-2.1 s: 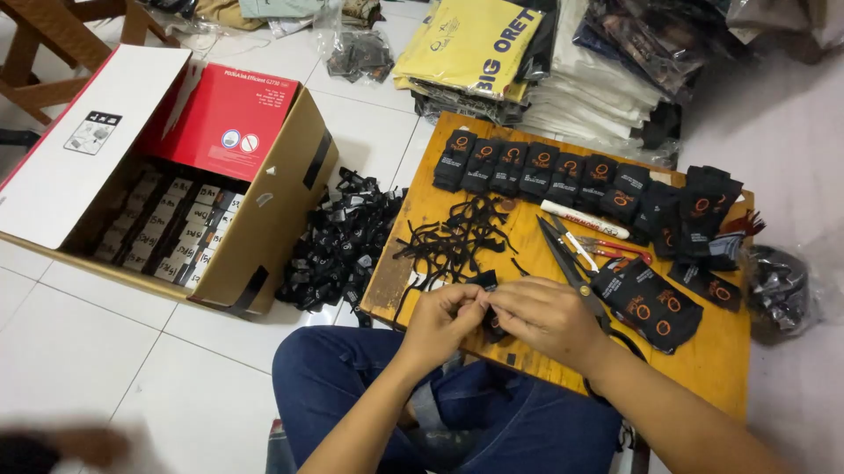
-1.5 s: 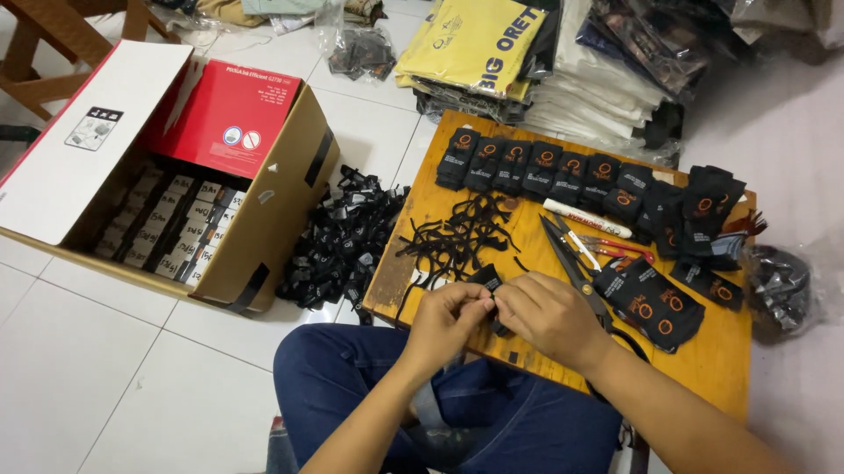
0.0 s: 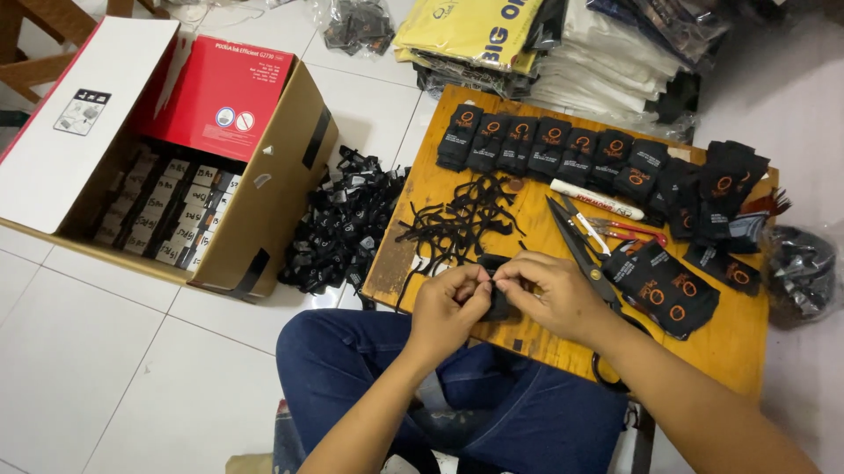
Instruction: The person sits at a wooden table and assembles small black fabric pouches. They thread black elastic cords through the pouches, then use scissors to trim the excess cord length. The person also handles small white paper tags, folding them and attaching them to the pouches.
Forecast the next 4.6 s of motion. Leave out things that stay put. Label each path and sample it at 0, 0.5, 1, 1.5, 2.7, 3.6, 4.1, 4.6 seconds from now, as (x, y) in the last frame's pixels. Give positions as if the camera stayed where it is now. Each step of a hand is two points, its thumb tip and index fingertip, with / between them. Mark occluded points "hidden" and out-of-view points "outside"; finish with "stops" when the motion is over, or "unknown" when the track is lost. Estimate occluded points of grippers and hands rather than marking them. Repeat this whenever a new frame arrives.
left hand: (489, 289)/(490, 283) (495, 291)/(492, 287) (491, 297)/(491, 297) (492, 290)/(495, 285) (480, 274)/(486, 277) (475, 284)/(476, 291) stops
right hand: (504, 282)/(499, 287) (501, 277)/(498, 278) (500, 286)/(504, 290) (505, 282)/(505, 285) (507, 280)/(486, 275) (493, 291)/(487, 293) (494, 296)/(506, 302) (495, 293)/(491, 283)

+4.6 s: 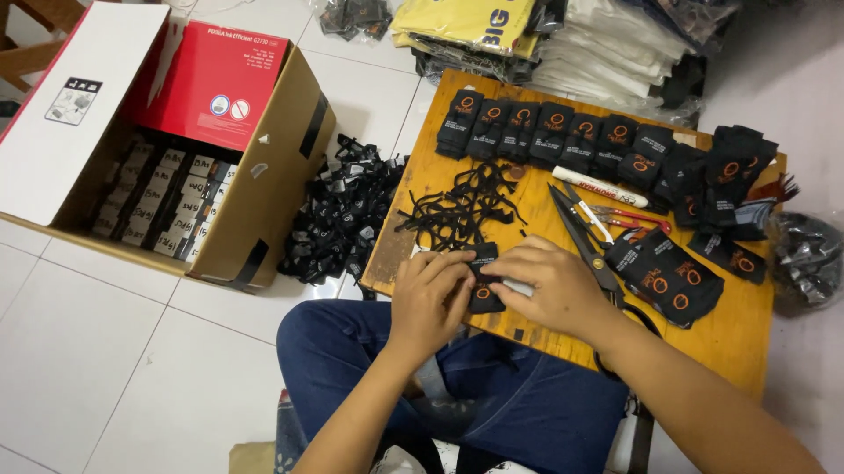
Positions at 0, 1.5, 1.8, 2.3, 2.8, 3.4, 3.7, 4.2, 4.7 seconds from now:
right hand: (495, 284)/(491, 275) (508, 280)/(509, 278) (510, 277)/(513, 269) (493, 290)/(497, 261) (494, 285)/(499, 261) (492, 286)/(486, 276) (488, 286)/(482, 276) (491, 285)/(486, 263) (516, 268)/(514, 268)

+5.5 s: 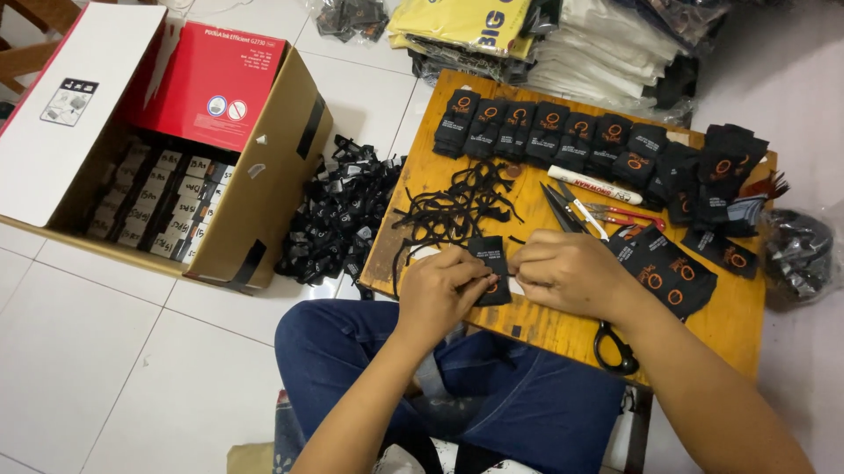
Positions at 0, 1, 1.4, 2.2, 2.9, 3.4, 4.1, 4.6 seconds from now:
right hand: (517, 275)/(545, 289) (517, 269)/(537, 282) (533, 262)/(549, 278) (501, 266)/(503, 253) (502, 267)/(503, 277) (512, 259)/(511, 275) (514, 263)/(515, 266) (504, 275)/(505, 269)

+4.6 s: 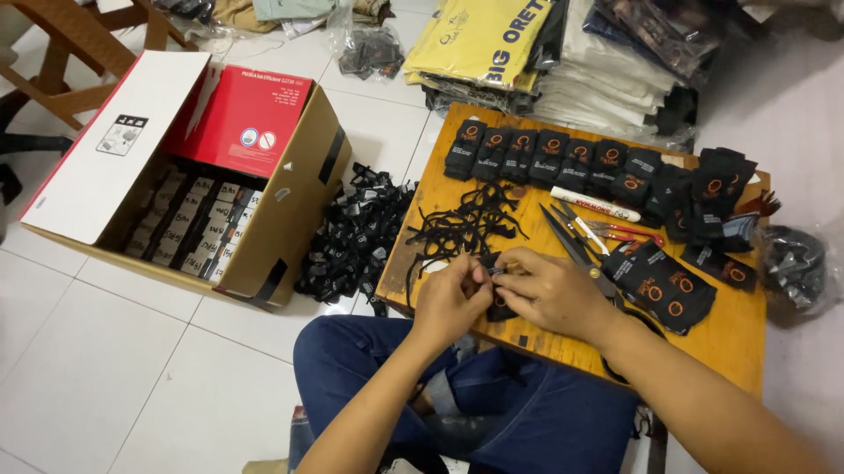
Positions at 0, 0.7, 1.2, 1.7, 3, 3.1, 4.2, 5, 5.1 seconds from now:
left hand: (489, 292)/(479, 285) (486, 289)/(488, 284) (476, 284)/(491, 281) (482, 288)/(487, 288) (468, 286)/(472, 283) (467, 287)/(469, 282) (484, 285)/(475, 297) (490, 290)/(493, 288) (492, 291)/(495, 291)
right hand: (499, 288)/(500, 283) (505, 286)/(508, 288) (502, 289)/(507, 287) (503, 283)/(495, 280) (495, 292)/(488, 279) (496, 293)/(490, 282) (500, 289)/(478, 292) (509, 274)/(498, 291) (508, 270)/(504, 291)

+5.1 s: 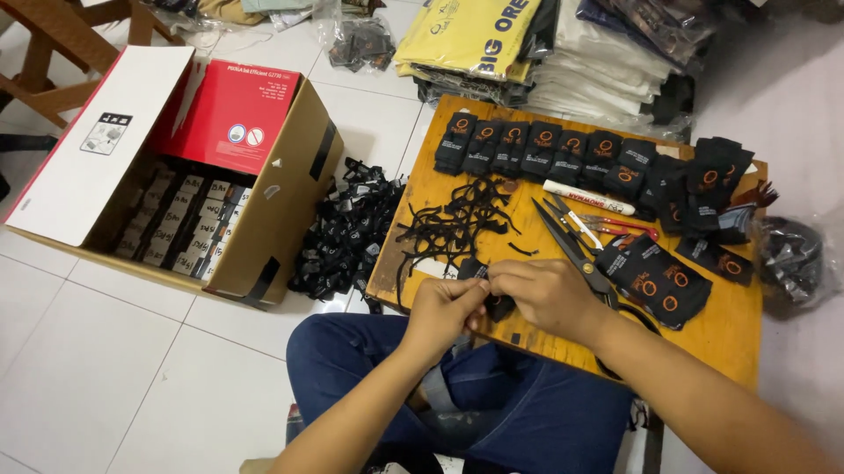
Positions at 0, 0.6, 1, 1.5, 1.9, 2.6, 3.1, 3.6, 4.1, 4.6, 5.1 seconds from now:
black fabric pouch with orange logo: (487, 290) (484, 287) (486, 274) (491, 267) (496, 277) (498, 278) (499, 278) (497, 285) (499, 286) (502, 289) (494, 293)
right hand: (500, 267)/(496, 289) (496, 284)/(507, 298) (494, 290)/(499, 293) (492, 283)/(496, 284) (497, 267)/(489, 263) (493, 273)/(490, 273) (494, 276)/(491, 273) (496, 272)/(502, 271) (499, 267)/(507, 275) (504, 265)/(510, 272) (506, 276)/(493, 269)

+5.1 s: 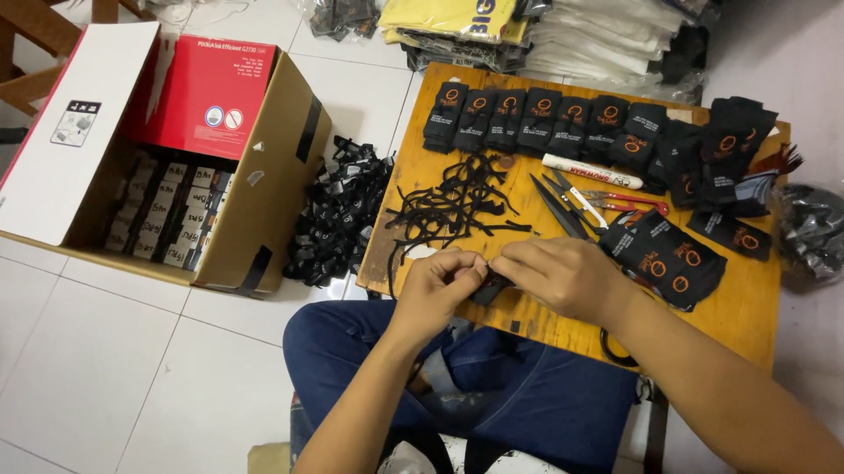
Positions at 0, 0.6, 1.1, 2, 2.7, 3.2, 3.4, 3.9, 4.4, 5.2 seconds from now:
black fabric pouch with orange logo: (492, 284) (488, 288) (483, 287) (478, 285) (482, 285) (482, 281) (484, 281) (497, 244) (505, 248) (508, 250)
left hand: (485, 274)/(490, 275) (487, 281)/(489, 277) (482, 281)/(485, 281) (483, 273)/(490, 271) (484, 278)/(488, 275) (476, 251)/(487, 256) (487, 279)/(485, 256) (478, 254)/(471, 234) (508, 277)/(493, 241) (493, 243)/(496, 241)
right hand: (504, 268)/(489, 260) (491, 280)/(492, 269) (490, 282)/(492, 275) (493, 278)/(489, 259) (494, 271)/(487, 264) (504, 266)/(493, 257) (496, 267)/(493, 257) (503, 249)/(510, 194) (507, 239)/(513, 189) (509, 242)/(513, 194)

